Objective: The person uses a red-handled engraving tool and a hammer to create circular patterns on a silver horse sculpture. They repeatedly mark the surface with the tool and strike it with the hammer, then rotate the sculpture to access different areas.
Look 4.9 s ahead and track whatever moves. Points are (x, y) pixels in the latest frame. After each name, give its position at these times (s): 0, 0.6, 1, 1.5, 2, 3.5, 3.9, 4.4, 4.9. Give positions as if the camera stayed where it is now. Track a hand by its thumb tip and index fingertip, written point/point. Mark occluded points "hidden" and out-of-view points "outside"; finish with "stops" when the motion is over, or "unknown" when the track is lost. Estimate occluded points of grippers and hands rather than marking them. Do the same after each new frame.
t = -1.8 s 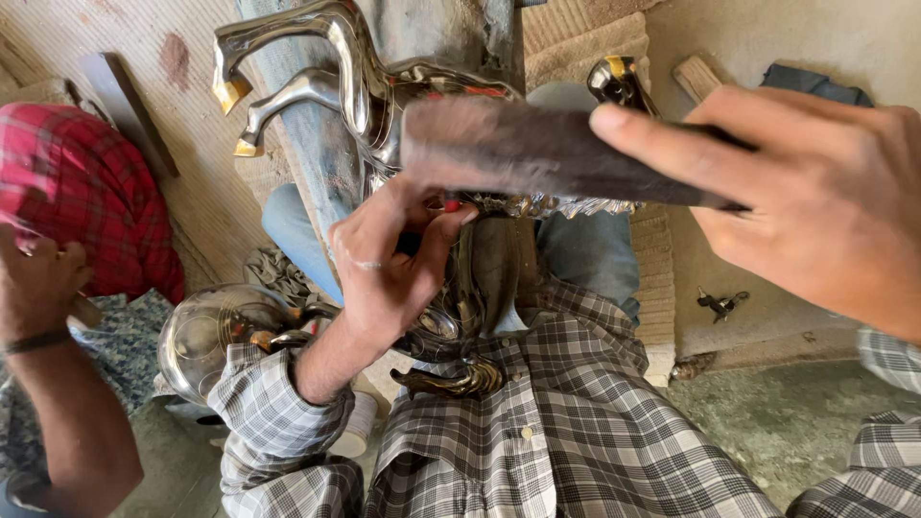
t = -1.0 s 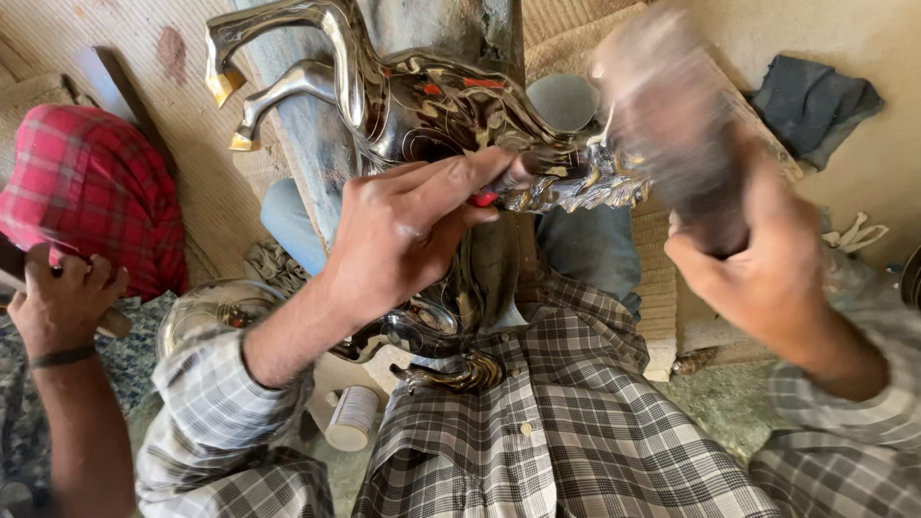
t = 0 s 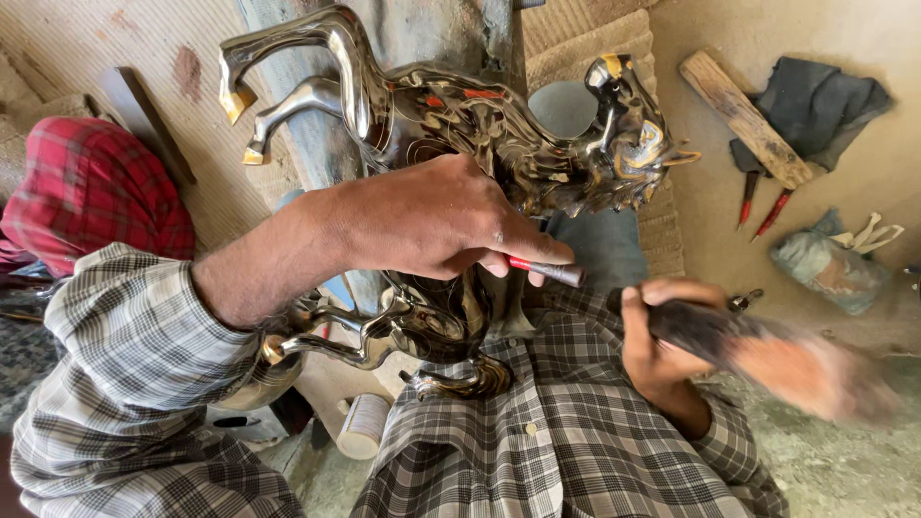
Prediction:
red-handled engraving chisel: (544, 268) (558, 214) (558, 242) (555, 235) (503, 177) (389, 183) (410, 170) (442, 163) (503, 176)
dark wooden mallet bar: (748, 353) (694, 333) (744, 302) (705, 279) (649, 153) (609, 54) (543, 88) (572, 97) (635, 135)
left hand: (497, 265)/(566, 254) (523, 216)/(573, 198) (517, 238)/(591, 237) (509, 222)/(575, 226) (479, 191)/(514, 147) (427, 188)/(373, 166) (438, 181)/(400, 145) (456, 182)/(431, 135) (477, 190)/(509, 149)
right hand: (637, 291)/(694, 292) (610, 276)/(635, 269) (625, 294)/(688, 279) (638, 282)/(707, 279) (687, 226)/(726, 148) (668, 150)/(599, 74) (692, 125)/(597, 56) (716, 137)/(618, 65) (693, 209)/(710, 134)

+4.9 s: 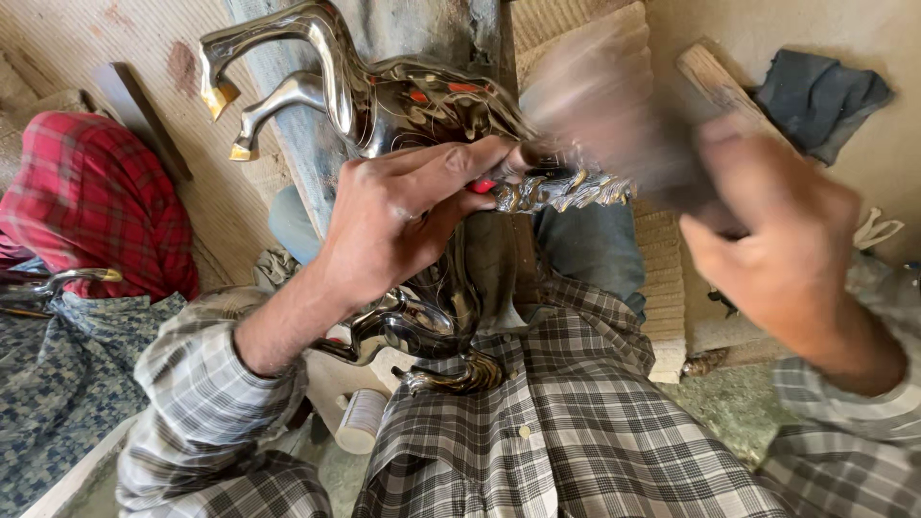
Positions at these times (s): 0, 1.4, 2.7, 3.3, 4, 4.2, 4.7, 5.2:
red-handled engraving chisel: (497, 176) (429, 171) (476, 183) (507, 185) (537, 216) (540, 232) (533, 253) (542, 244)
dark wooden mallet bar: (633, 129) (671, 162) (590, 155) (618, 157) (667, 198) (670, 223) (597, 257) (741, 318)
left hand: (471, 190)/(501, 149) (453, 191)/(417, 144) (475, 195)/(489, 139) (487, 207)/(522, 154) (506, 221)/(558, 202) (505, 236)/(571, 223) (511, 243)/(565, 240) (516, 245)/(572, 233)
right hand: (695, 205)/(710, 128) (634, 250)/(707, 199) (664, 223)/(695, 136) (659, 241)/(719, 156) (604, 278)/(648, 226) (588, 285)/(614, 268) (586, 282)/(638, 271) (616, 280)/(722, 289)

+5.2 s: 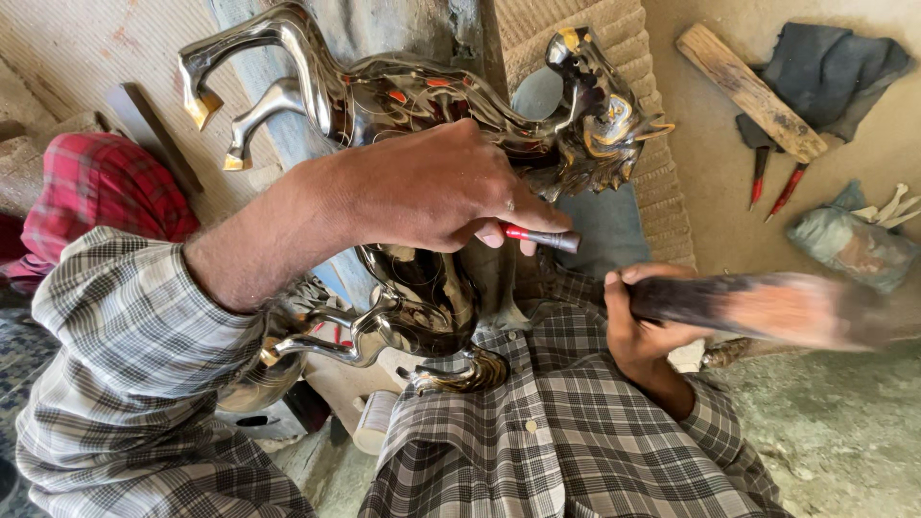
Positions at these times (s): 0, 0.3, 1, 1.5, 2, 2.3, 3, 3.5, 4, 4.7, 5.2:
red-handled engraving chisel: (538, 236) (545, 240) (528, 190) (525, 229) (492, 182) (489, 177) (462, 163) (403, 159) (377, 198) hidden hidden
dark wooden mallet bar: (748, 308) (704, 306) (670, 236) (789, 296) (719, 181) (814, 199) (605, 128) (599, 34) (481, 120) (419, 185) (449, 159)
left hand: (511, 238)/(568, 225) (519, 243)/(578, 236) (489, 196)/(554, 182) (462, 218)/(529, 211) (454, 198)/(506, 155) (438, 203)/(499, 145) (438, 185)/(458, 128) (416, 181)/(395, 123) (399, 203)/(354, 158) (406, 249)/(307, 233) (405, 226)/(346, 218)
right hand: (619, 273)/(727, 278) (608, 272)/(666, 259) (602, 269)/(673, 240) (639, 269)/(744, 260) (661, 249)/(717, 205) (708, 236)/(873, 192) (662, 194)/(650, 100) (654, 135)/(581, 18) (640, 111)/(507, 47) (641, 115)/(475, 136) (640, 124)/(484, 125)

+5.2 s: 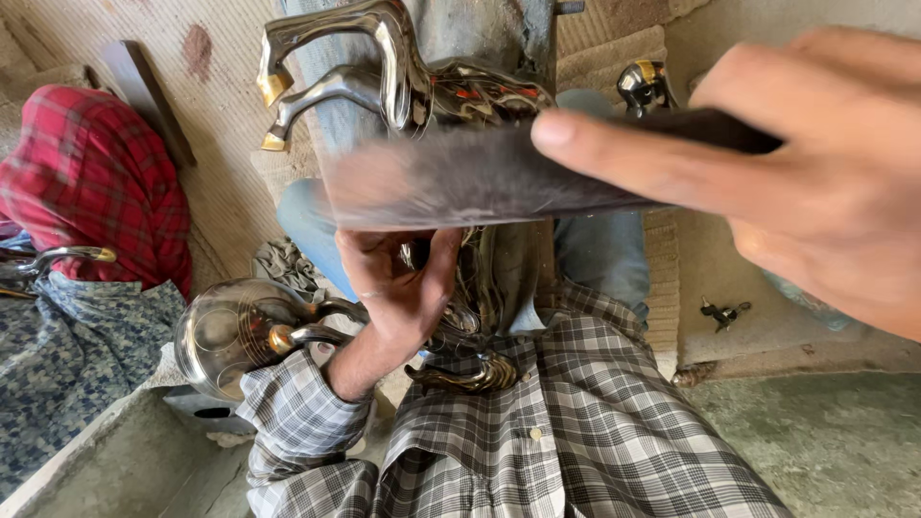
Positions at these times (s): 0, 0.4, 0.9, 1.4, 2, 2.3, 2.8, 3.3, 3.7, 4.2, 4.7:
red-handled engraving chisel: hidden (450, 159) (578, 197) (580, 213) (558, 173) (566, 184) (580, 199) (585, 216) (575, 252) (573, 205) (577, 208)
dark wooden mallet bar: (525, 170) (856, 173) (769, 235) (759, 256) (770, 168) (667, 196) (817, 213) (718, 245) (743, 322) (765, 241) (750, 223)
left hand: (445, 228)/(395, 214) (471, 177)/(458, 140) (547, 204)/(613, 179) (521, 213)/(614, 200) (533, 197)/(589, 134) (535, 204)/(604, 149) (546, 218)/(614, 174) (535, 226)/(622, 208) (520, 240)/(598, 240) (524, 210)/(604, 182) (524, 203)/(604, 179)
right hand: (714, 161)/(581, 144) (693, 292)/(749, 196) (640, 319)/(718, 280) (659, 293)/(774, 285) (698, 247)/(797, 193) (675, 252)/(746, 195) (687, 266)/(812, 230) (645, 283)/(720, 261) (641, 285)/(729, 287) (677, 275)/(794, 267) (677, 267)/(740, 241)

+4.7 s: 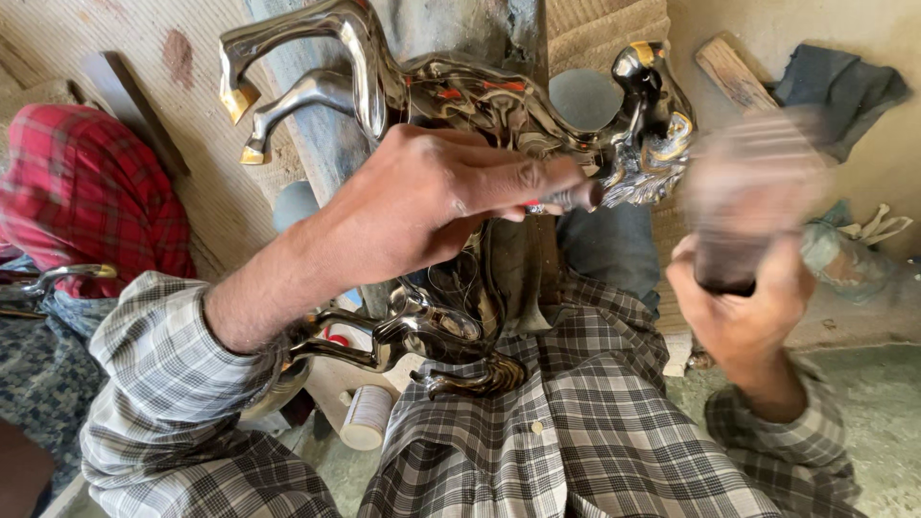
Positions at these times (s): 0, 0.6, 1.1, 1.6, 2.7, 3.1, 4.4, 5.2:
red-handled engraving chisel: (558, 200) (450, 149) (399, 167) (483, 154) (544, 238) (490, 149) (379, 189) (429, 156)
dark wooden mallet bar: (748, 199) (689, 60) (519, 55) (688, 61) (702, 265) (668, 170) (477, 53) (573, 81)
left hand: (505, 199)/(581, 168) (458, 164)/(447, 118) (439, 185)/(392, 148) (464, 178)/(477, 123) (500, 228)/(569, 223) (470, 176)/(487, 102) (416, 196)/(363, 171) (448, 184)/(415, 126)
right hand: (676, 250)/(738, 219) (706, 160)/(705, 32) (671, 89)/(554, 86) (710, 149)/(703, 49) (653, 268)/(671, 265) (679, 223)/(736, 167) (675, 58)/(529, 47) (702, 108)/(610, 24)

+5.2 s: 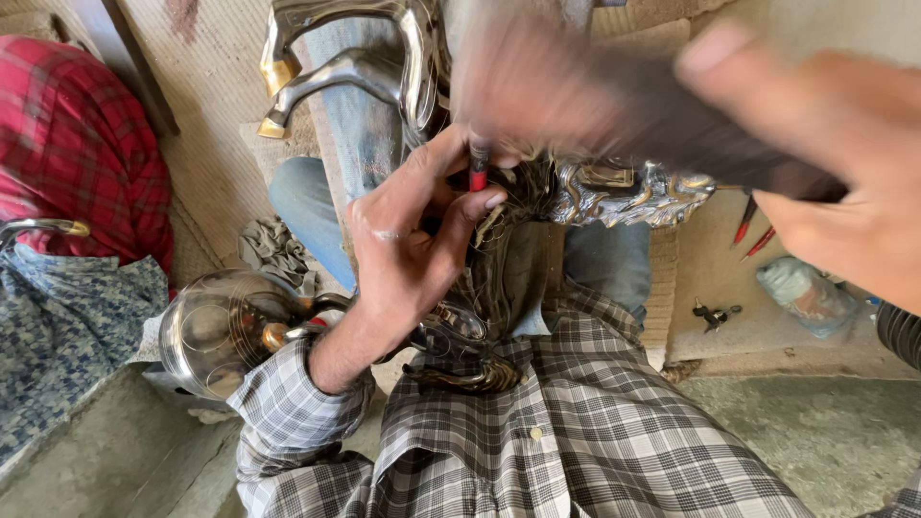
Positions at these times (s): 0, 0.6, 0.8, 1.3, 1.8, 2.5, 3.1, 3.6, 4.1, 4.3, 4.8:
red-handled engraving chisel: (478, 164) (468, 177) (449, 189) (439, 208) (479, 179) (558, 216) (573, 277) (589, 245) (577, 276) (575, 268) (500, 167)
dark wooden mallet bar: (633, 112) (737, 87) (625, 71) (549, 133) (623, 112) (657, 207) (633, 302) (697, 284) (627, 291) (625, 292) (708, 216)
left hand: (489, 194)/(472, 132) (478, 202)/(469, 146) (474, 205)/(451, 160) (465, 216)/(428, 189) (489, 205)/(472, 155) (515, 221)/(582, 194) (539, 249)/(610, 267) (556, 244)/(627, 232) (544, 265)/(618, 271) (539, 250)/(611, 260) (512, 191)/(496, 134)
right hand: (749, 159)/(690, 67) (717, 150)/(666, 36) (714, 155)/(655, 48) (706, 179)/(604, 103) (762, 180)/(738, 110) (681, 263)/(742, 202) (635, 305)/(686, 301) (609, 293)/(640, 289) (623, 301)/(686, 316) (621, 301)/(700, 329) (674, 265)/(744, 237)

